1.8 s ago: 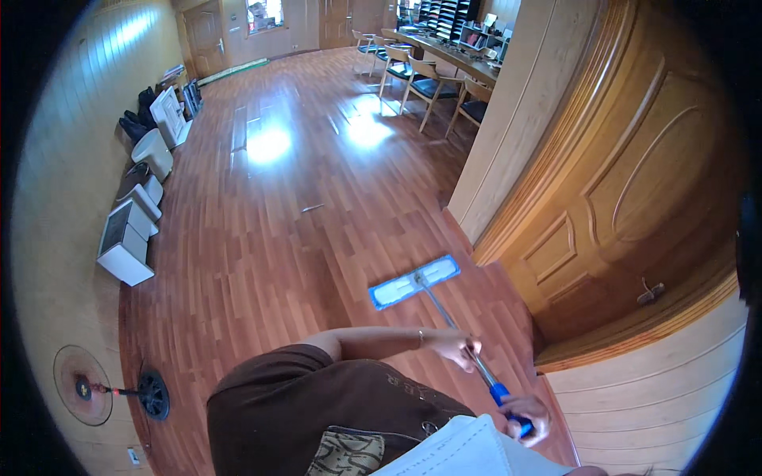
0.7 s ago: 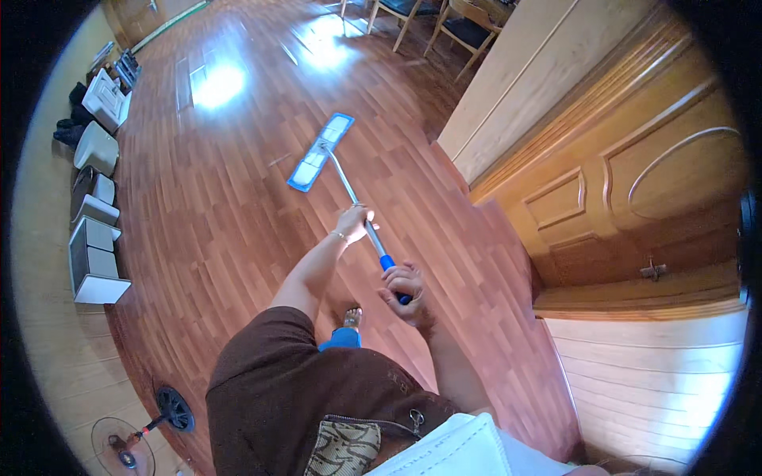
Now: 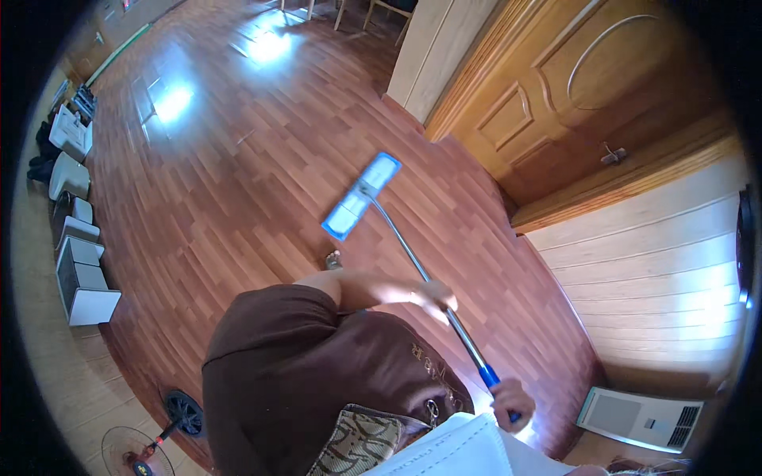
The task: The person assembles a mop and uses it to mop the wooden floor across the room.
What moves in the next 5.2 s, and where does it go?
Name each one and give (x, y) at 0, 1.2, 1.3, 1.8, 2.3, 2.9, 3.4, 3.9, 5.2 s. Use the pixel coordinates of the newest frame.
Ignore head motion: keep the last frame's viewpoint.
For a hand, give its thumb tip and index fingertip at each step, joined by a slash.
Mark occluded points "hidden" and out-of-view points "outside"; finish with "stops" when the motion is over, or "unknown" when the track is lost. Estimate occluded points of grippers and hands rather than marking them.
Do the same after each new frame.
blue flat mop with metal handle: (405, 248) (277, 212) (269, 207) (187, 215) (191, 274) (325, 405) (318, 447) (155, 392) (146, 401)
left hand: (444, 325)/(439, 312) (334, 247)/(327, 243) (326, 242)/(319, 238) (244, 230)/(237, 234) (254, 291)/(248, 291) (376, 438)/(372, 431) (372, 472)/(372, 468) (237, 409)/(227, 406) (208, 402)/(203, 398)
right hand: (493, 413)/(496, 413) (310, 331)/(310, 328) (300, 323)/(300, 318) (214, 292)/(212, 289) (256, 381)/(249, 375) outside outside outside outside

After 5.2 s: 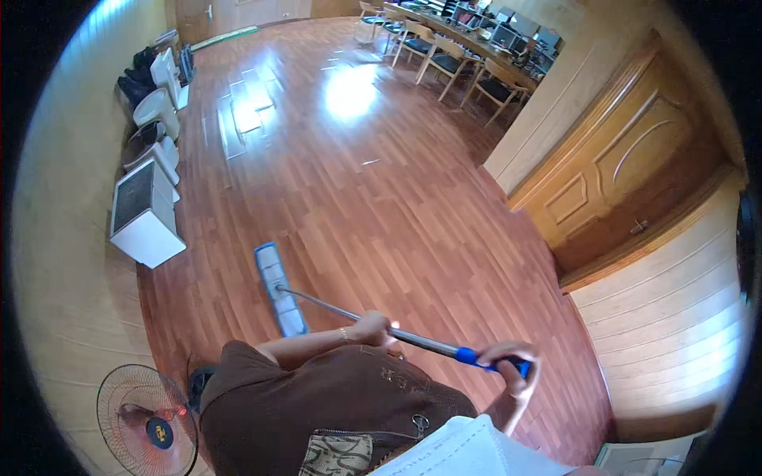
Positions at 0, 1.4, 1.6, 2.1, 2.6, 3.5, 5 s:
blue flat mop with metal handle: (343, 313) (345, 247) (283, 252) (257, 327) (303, 351) (168, 320) (291, 314)
left hand: (392, 338)/(384, 335) (386, 282)/(381, 279) (333, 282)/(328, 280) (315, 333)/(314, 333) (380, 357)/(373, 355) (223, 321)/(223, 318) (345, 325)/(341, 322)
right hand: (496, 364)/(492, 360) (410, 336)/(409, 329) (357, 332)/(353, 328) (380, 365)/(377, 365) (501, 407)/(489, 398) (217, 345)/(228, 350) (406, 405)/(406, 395)

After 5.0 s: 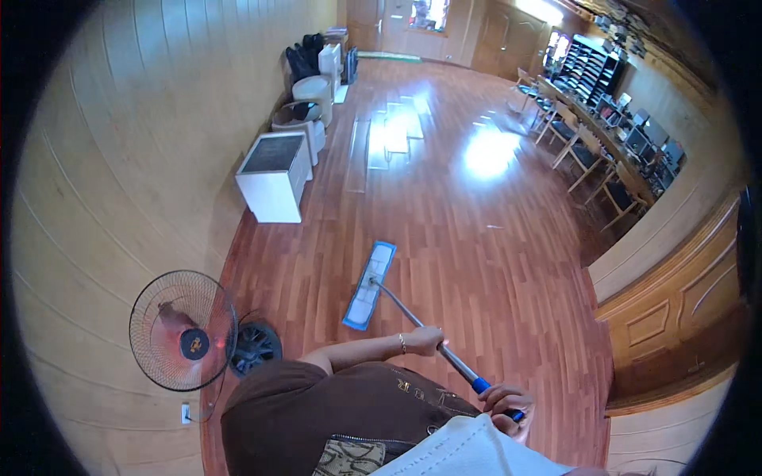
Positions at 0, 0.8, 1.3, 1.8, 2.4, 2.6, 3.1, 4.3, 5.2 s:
blue flat mop with metal handle: (412, 318) (360, 246) (352, 246) (401, 290) (411, 294) (406, 282) (399, 258) (426, 314) (420, 314)
left hand: (439, 352)/(435, 348) (353, 328)/(371, 305) (126, 394)/(200, 424) (245, 439)/(348, 447) (416, 395)/(438, 400) (393, 408)/(399, 406) (339, 450)/(360, 440) (261, 436)/outside (237, 409)/(313, 463)
right hand: (488, 421)/(491, 414) (378, 295)/(379, 293) (370, 289)/(372, 287) (493, 391)/(491, 399) (499, 379)/(493, 384) (468, 346)/(466, 352) (422, 296)/(420, 301) (492, 396)/(486, 394) (475, 402)/(473, 396)

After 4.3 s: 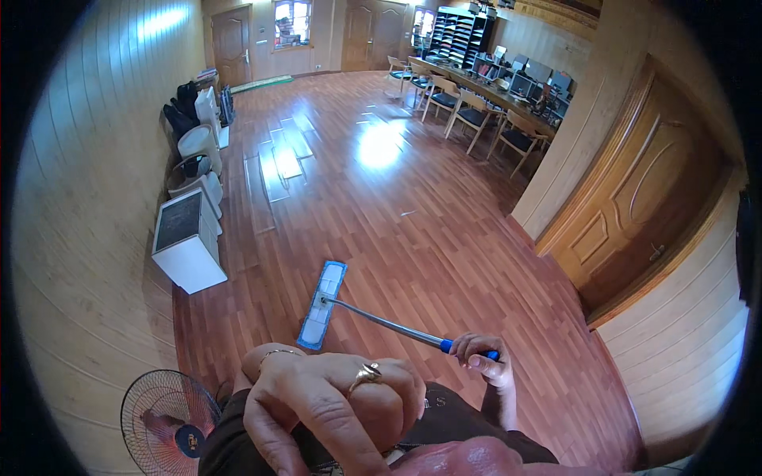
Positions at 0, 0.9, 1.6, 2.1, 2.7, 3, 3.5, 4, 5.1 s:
blue flat mop with metal handle: (376, 320) (370, 323) (364, 326) (364, 323) (370, 321) (370, 322) (371, 321) (302, 301) (337, 305)
left hand: outside outside outside outside outside outside outside outside/(387, 463) outside
right hand: (472, 364)/(466, 365) (460, 377)/(455, 373) (452, 381)/(450, 374) (444, 381)/(444, 372) (449, 381)/(447, 369) (451, 377)/(450, 368) (454, 364)/(448, 356) (444, 368)/(454, 353) (456, 367)/(452, 358)

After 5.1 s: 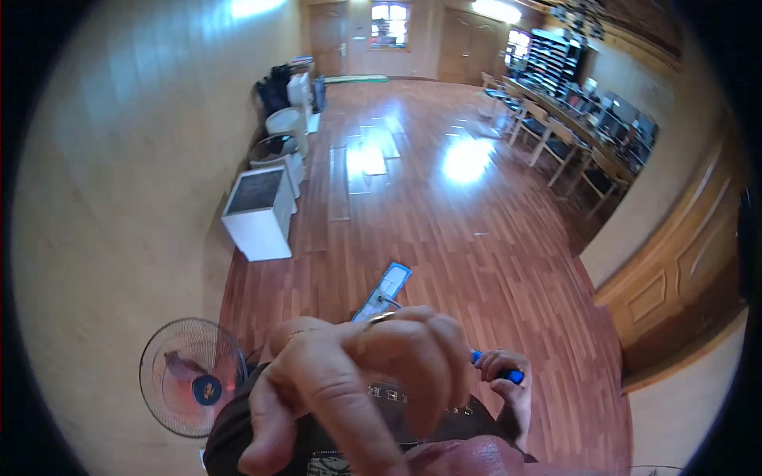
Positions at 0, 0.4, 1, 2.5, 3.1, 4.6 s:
blue flat mop with metal handle: (395, 303) (436, 326) (436, 326) (437, 330) (444, 332) (432, 326)
left hand: (229, 474)/outside outside outside (396, 464)/(400, 456) (320, 354)/(312, 371) (408, 472)/(421, 471)

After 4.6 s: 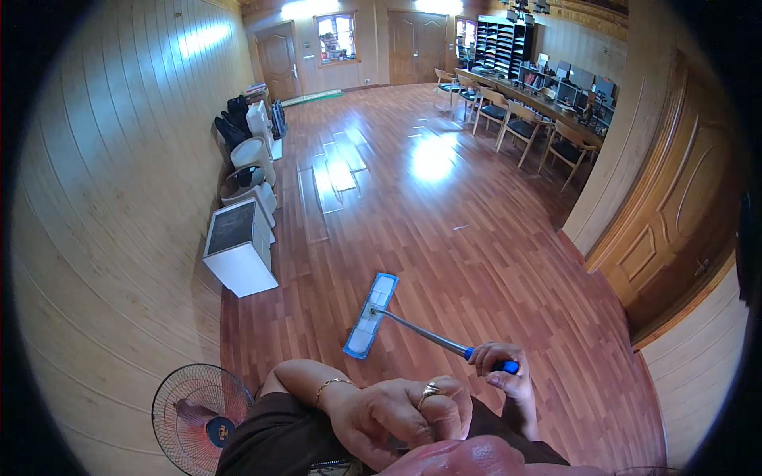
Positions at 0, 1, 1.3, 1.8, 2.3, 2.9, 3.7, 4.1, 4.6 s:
blue flat mop with metal handle: (418, 328) (370, 312) (365, 306) (383, 324) (365, 315) (340, 322) (418, 397) outside outside
left hand: (405, 471)/(422, 469) (405, 424)/(423, 407) (331, 438)/(420, 408) (339, 434)/(364, 433) (355, 413)/(386, 383) (288, 413)/(278, 395) outside/(248, 453) outside unknown
right hand: (489, 383)/(485, 375) (491, 379)/(490, 373) (492, 370)/(489, 366) (479, 377)/(479, 370) (407, 396)/(416, 379) (319, 355)/(326, 351) (369, 401)/(371, 402) outside outside

